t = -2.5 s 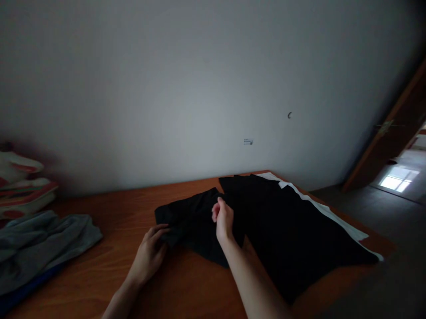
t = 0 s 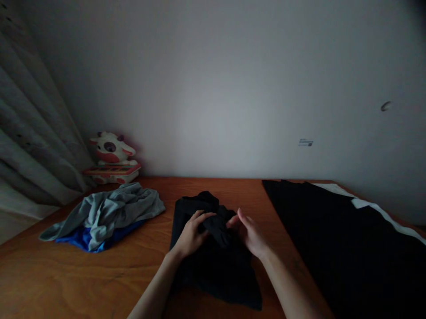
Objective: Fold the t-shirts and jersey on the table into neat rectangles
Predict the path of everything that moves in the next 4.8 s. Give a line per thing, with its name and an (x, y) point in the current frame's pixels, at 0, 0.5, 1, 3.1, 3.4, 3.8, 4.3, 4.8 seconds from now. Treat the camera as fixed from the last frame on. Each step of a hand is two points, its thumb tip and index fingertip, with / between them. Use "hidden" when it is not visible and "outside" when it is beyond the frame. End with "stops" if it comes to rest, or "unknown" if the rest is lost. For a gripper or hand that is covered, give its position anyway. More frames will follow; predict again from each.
plain black t-shirt: (214, 248) (210, 250) (215, 222) (207, 214) (140, 163) (129, 197) stops
left hand: (210, 230)/(216, 216) (195, 218)/(191, 224) unknown
right hand: (240, 213)/(231, 223) (217, 238)/(215, 224) (265, 202)/(263, 203) (245, 209)/(238, 206) (235, 213)/(232, 213) (232, 215)/(229, 217) (232, 214)/(229, 217) (258, 202)/(249, 206)

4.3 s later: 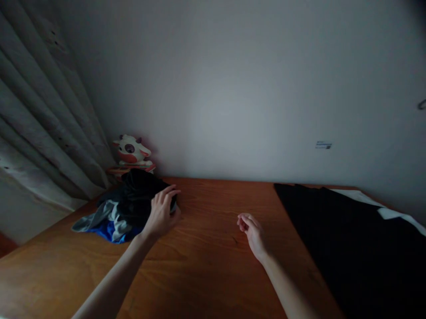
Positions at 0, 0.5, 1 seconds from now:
left hand: (177, 206)/(180, 192) (234, 227)/(236, 222) (234, 229)/(234, 223)
right hand: (243, 216)/(239, 219) (270, 205)/(261, 209) (355, 237)/(314, 220)

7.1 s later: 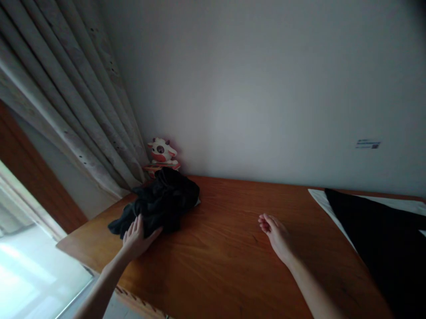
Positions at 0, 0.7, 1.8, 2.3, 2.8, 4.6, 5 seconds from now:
black jersey with white trim: (389, 248) (389, 248) outside (410, 276) (331, 260) hidden (241, 216)
right hand: (265, 215)/(261, 217) (267, 212)/(262, 216) (381, 234)/(352, 219) (297, 202)/(284, 217) (303, 199)/(278, 213) (286, 221)/(294, 214) (298, 221)/(306, 217)

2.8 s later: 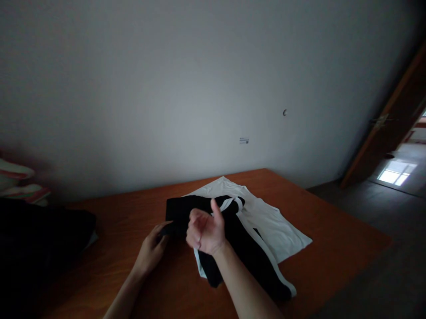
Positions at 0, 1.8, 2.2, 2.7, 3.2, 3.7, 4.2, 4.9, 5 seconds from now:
black jersey with white trim: (233, 237) hidden (157, 236) outside outside outside stops
white t-shirt: (266, 222) (266, 222) (266, 222) (266, 222) (246, 220) (195, 245) (166, 262) (164, 272) (162, 276)
right hand: (207, 197)/(188, 220) (206, 217)/(212, 207) (214, 212)/(220, 206) (215, 213)/(219, 207) (215, 213)/(219, 207) (193, 219)/(190, 215) (196, 214)/(196, 220) (171, 261)/(153, 272) (167, 265)/(152, 278)

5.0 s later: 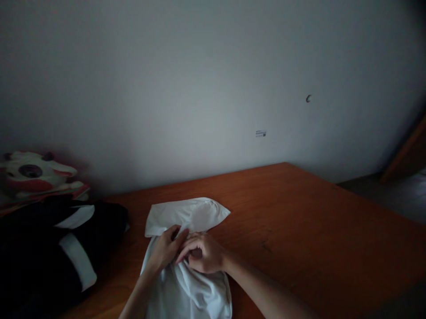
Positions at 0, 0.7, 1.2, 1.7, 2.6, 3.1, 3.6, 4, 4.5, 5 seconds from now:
white t-shirt: (190, 264) (190, 265) (190, 268) (180, 269) (189, 254) (37, 192) (55, 237) (48, 240) stops
left hand: (189, 227)/(186, 238) (184, 221)/(192, 231) (189, 226)/(195, 229) (169, 212)/(171, 200) unknown
right hand: (191, 255)/(178, 265) (195, 221)/(198, 227) (208, 207)/(207, 212) (203, 219)/(211, 199) (206, 216)/(202, 213) (206, 216)/(207, 215) (205, 219)/(206, 218) (210, 213)/(211, 212) (210, 218)/(207, 214) (204, 224)/(206, 212)

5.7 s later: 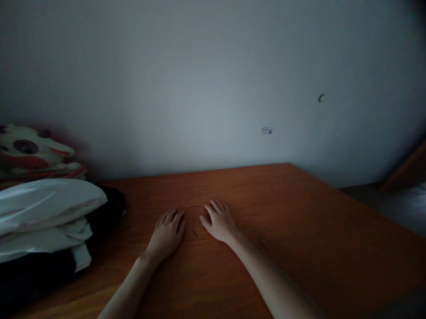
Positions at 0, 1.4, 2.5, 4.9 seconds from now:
white t-shirt: (47, 217) (47, 217) (47, 217) (191, 243)
right hand: (201, 216)/(205, 206) (201, 217)/(204, 206) (201, 217)/(204, 206) (213, 204)/(212, 196)

